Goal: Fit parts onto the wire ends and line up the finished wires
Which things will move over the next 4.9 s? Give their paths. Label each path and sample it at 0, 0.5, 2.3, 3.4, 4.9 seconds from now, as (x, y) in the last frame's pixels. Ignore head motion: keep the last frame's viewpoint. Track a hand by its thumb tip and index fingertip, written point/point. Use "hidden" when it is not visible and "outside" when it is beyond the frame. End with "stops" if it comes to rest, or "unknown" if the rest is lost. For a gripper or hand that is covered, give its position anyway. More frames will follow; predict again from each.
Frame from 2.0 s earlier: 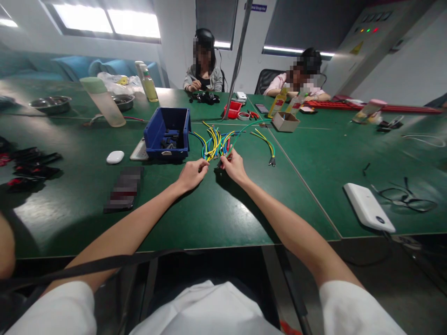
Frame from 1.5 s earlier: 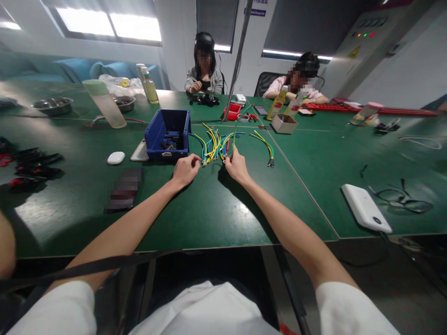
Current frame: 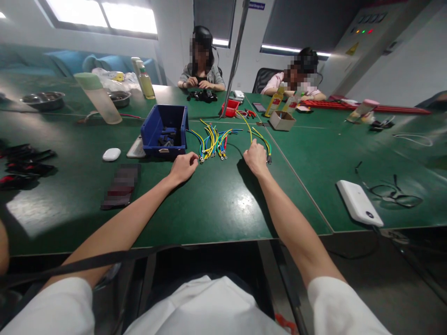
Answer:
yellow wire with ring terminal: (249, 129) (255, 130) hidden (261, 143) (261, 143)

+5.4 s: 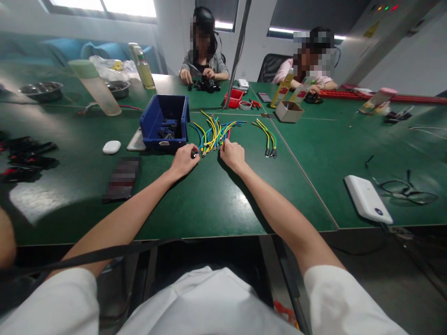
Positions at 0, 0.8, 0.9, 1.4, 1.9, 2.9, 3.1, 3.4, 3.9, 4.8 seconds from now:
blue wire with ring terminal: (199, 133) (197, 133) (197, 133) (192, 128) (209, 133) (231, 130) stops
left hand: (197, 156)/(199, 154) (196, 149)/(198, 150) (195, 148)/(197, 148) (194, 147)/(193, 144) (206, 155)/(206, 153) (184, 142)/(185, 137) (179, 139)/(179, 135) (183, 139)/(180, 144) stops
right hand: (223, 148)/(225, 146) (219, 146)/(224, 147) (217, 145)/(222, 147) (208, 149)/(210, 152) (210, 143)/(208, 146) (221, 139)/(225, 141) stops

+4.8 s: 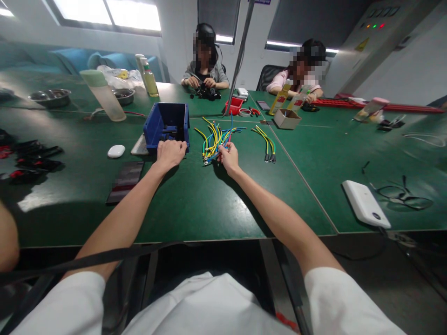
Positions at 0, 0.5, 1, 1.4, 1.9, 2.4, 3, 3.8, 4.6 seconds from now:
blue wire with ring terminal: (230, 134) (234, 137) (239, 138) (243, 140) (240, 134) (240, 135) (239, 136) hidden (233, 136)
small dark insulating sleeve: hidden hidden (177, 144) (177, 144) (190, 149) (202, 158) (203, 162) stops
left hand: (186, 144)/(182, 151) (186, 144)/(182, 150) (182, 142)/(180, 142) (184, 141)/(180, 144) (195, 148)/(196, 145) (207, 160)/(209, 157) (209, 163)/(210, 161) (211, 166)/(212, 164) (208, 163)/(209, 161)
right hand: (219, 146)/(223, 148) (224, 143)/(225, 147) (230, 141)/(231, 145) (223, 144)/(233, 143) (222, 144)/(229, 143) stops

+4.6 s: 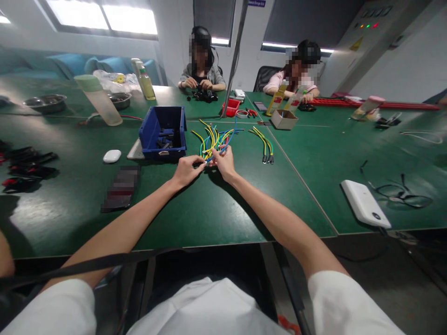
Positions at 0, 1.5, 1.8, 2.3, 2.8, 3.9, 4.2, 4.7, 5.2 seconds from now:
right hand: (213, 149)/(220, 148) (206, 155)/(213, 153) stops

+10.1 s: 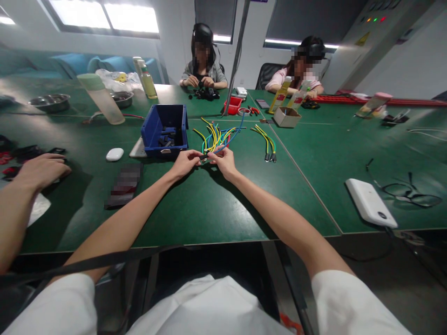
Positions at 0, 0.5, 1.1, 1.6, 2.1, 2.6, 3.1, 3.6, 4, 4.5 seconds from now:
blue wire with ring terminal: (235, 136) (234, 136) (234, 136) (234, 136) (232, 136) (235, 137) (237, 137) (240, 141) (233, 128) (225, 126)
left hand: (202, 160)/(204, 158) (203, 161)/(204, 158) (202, 161)/(203, 158) (204, 161)/(204, 159) (203, 161)/(204, 159) (203, 160)/(205, 158) (204, 162)/(205, 159) (207, 164)/(205, 167) (210, 165)/(210, 166) (210, 166)/(209, 167)

